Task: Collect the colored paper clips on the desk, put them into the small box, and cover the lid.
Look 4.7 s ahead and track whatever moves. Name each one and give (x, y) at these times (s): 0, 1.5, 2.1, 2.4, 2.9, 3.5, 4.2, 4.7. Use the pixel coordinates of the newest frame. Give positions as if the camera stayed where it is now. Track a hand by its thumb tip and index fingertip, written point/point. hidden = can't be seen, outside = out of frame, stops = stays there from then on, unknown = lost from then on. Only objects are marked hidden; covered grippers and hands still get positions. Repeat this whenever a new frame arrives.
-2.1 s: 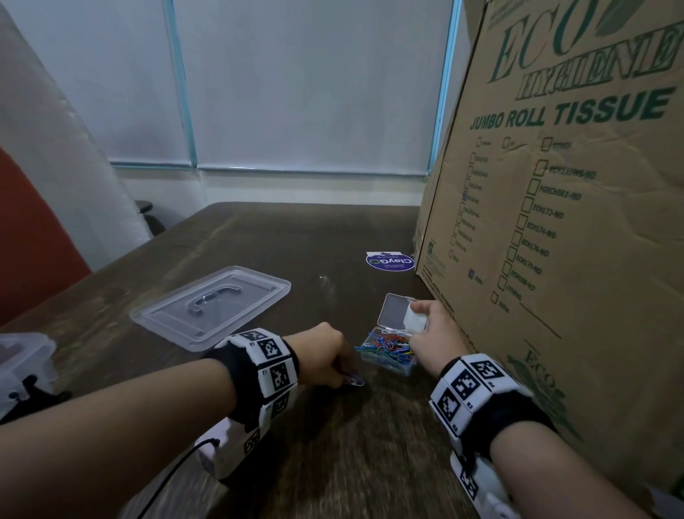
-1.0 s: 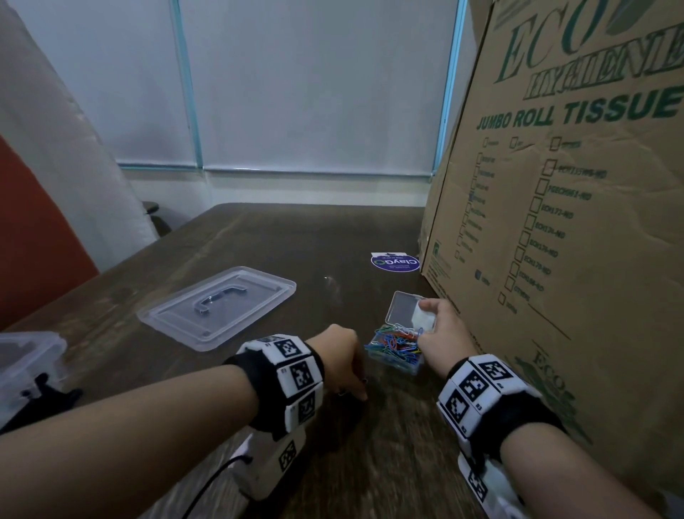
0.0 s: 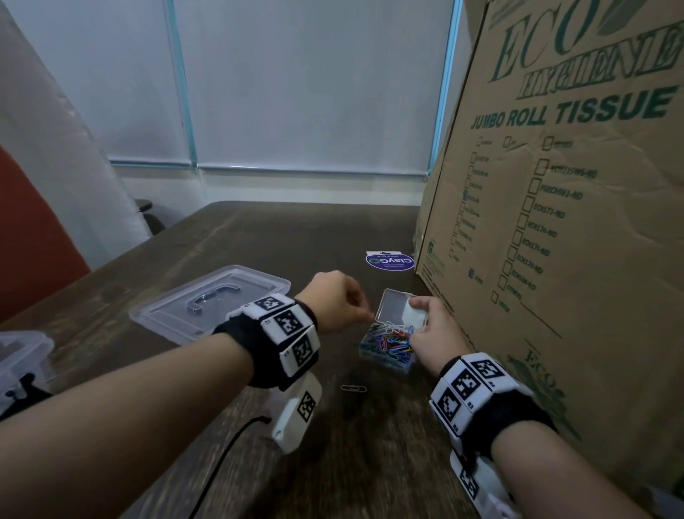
small clear paper clip box: (390, 339) (327, 298) (277, 309) (277, 307) (271, 299) (272, 295) (267, 289) (286, 283)
left hand: (371, 311)/(364, 311) (304, 262)/(310, 305) (286, 268)/(270, 291) (278, 280)/(278, 289) (250, 285)/(268, 288) (262, 238)/(284, 267) (248, 251)/(267, 268) (296, 290)/(294, 261)
right hand: (414, 333)/(413, 300) (347, 285)/(337, 268) (286, 295)/(285, 267) (291, 296)/(287, 266) (297, 300)/(287, 260) (305, 292)/(290, 259) (301, 242)/(276, 297) (301, 256)/(288, 282)

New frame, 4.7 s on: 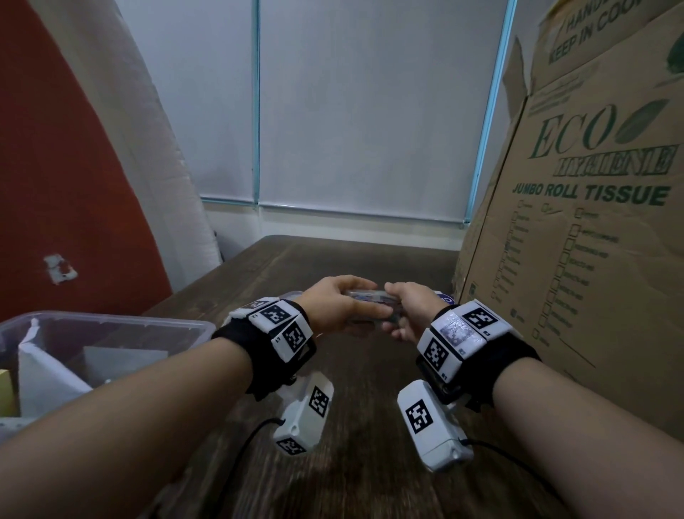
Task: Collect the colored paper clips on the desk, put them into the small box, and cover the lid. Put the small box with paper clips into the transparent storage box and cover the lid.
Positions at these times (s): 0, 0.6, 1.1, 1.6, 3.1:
small clear paper clip box: (374, 304) (377, 307) (379, 304) (392, 304) hidden
left hand: (388, 308)/(379, 288) (383, 298)/(388, 285) (391, 315)/(387, 285) (394, 308)/(402, 285) unknown
right hand: (384, 285)/(375, 304) (383, 289)/(378, 297) (391, 296)/(386, 301) (402, 300)/(396, 302) unknown

